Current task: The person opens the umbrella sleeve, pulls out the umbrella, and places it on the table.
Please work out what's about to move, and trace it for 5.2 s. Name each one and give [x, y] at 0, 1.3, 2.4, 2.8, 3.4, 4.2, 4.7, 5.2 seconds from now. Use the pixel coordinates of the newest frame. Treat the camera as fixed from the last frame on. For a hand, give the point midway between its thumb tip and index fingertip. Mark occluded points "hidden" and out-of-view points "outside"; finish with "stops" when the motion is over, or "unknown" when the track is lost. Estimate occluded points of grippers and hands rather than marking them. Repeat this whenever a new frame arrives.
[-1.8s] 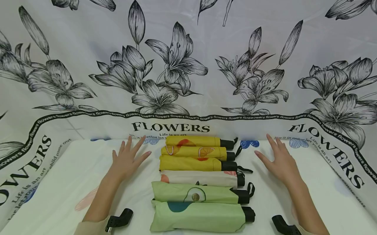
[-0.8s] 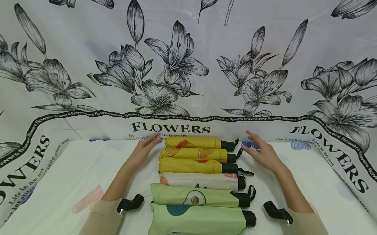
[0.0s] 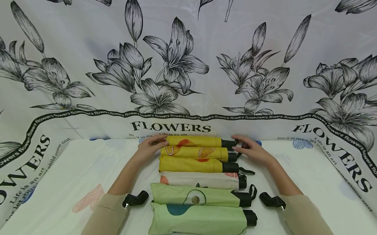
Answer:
black and yellow folded umbrella: [228, 144] [229, 144] [231, 142] [233, 143] [235, 143] [237, 143] stops
right hand: [230, 143] [228, 146] [237, 144] [241, 144] [244, 143] [249, 142] [251, 142] [253, 142]

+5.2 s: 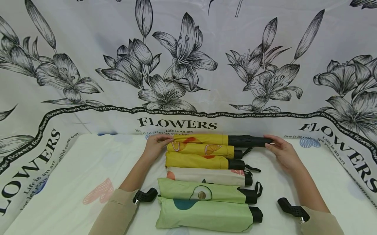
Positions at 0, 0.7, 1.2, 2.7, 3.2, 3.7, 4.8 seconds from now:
black and yellow folded umbrella: [246, 141] [251, 142] [256, 142] [269, 143] stops
right hand: [260, 140] [273, 142] [279, 142] [302, 143] [300, 144] [300, 144] [303, 141]

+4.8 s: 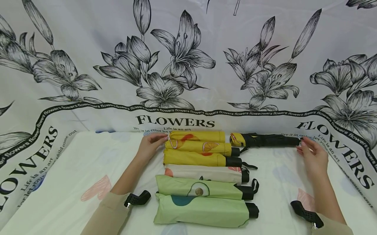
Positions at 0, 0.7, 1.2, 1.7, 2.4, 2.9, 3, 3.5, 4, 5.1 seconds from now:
black and yellow folded umbrella: [236, 151] [236, 151] [236, 151] [236, 151] [235, 151] [236, 151] [236, 152] [237, 151] [239, 151] [246, 152]
left hand: [163, 137] [163, 144] stops
right hand: [299, 139] [280, 134] [256, 137] [241, 143] [233, 150] [233, 151] [233, 151] [236, 151] [241, 151] [258, 152]

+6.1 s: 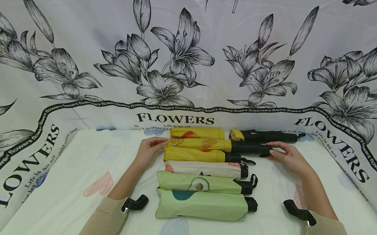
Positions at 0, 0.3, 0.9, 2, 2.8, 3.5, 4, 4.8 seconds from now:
black and yellow folded umbrella: [250, 148] [252, 148] [258, 149] [269, 148] stops
left hand: [162, 142] [163, 143] [162, 143] [162, 142] [161, 141] [159, 142] [158, 150] [162, 151]
right hand: [264, 149] [272, 149] [287, 150] [302, 149] [302, 146] [301, 144] [285, 142] [249, 147]

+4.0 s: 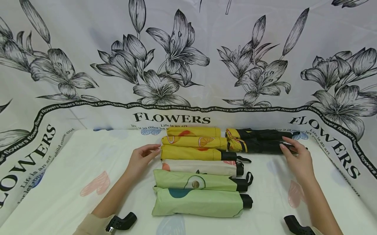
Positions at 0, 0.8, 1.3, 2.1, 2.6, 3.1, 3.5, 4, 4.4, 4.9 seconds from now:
black and yellow folded umbrella: [229, 156] [229, 156] [229, 156] [229, 155] [230, 155] [233, 155] [236, 155] [239, 155] [243, 156] [248, 156]
right hand: [280, 140] [244, 145] [233, 155] [230, 155] [232, 155] [240, 155] [248, 155] [255, 155] [263, 156] [274, 157]

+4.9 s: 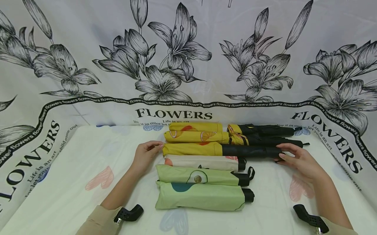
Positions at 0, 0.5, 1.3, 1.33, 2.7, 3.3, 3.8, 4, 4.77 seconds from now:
black and yellow folded umbrella: [250, 151] [256, 152] [266, 153] [267, 153] [271, 155] stops
left hand: [159, 145] [159, 145] [159, 145] [159, 145] [159, 145] [157, 145] [161, 157] stops
right hand: [276, 152] [287, 153] [302, 153] [303, 153] [307, 153] [305, 149] [264, 153] [252, 157] [242, 164]

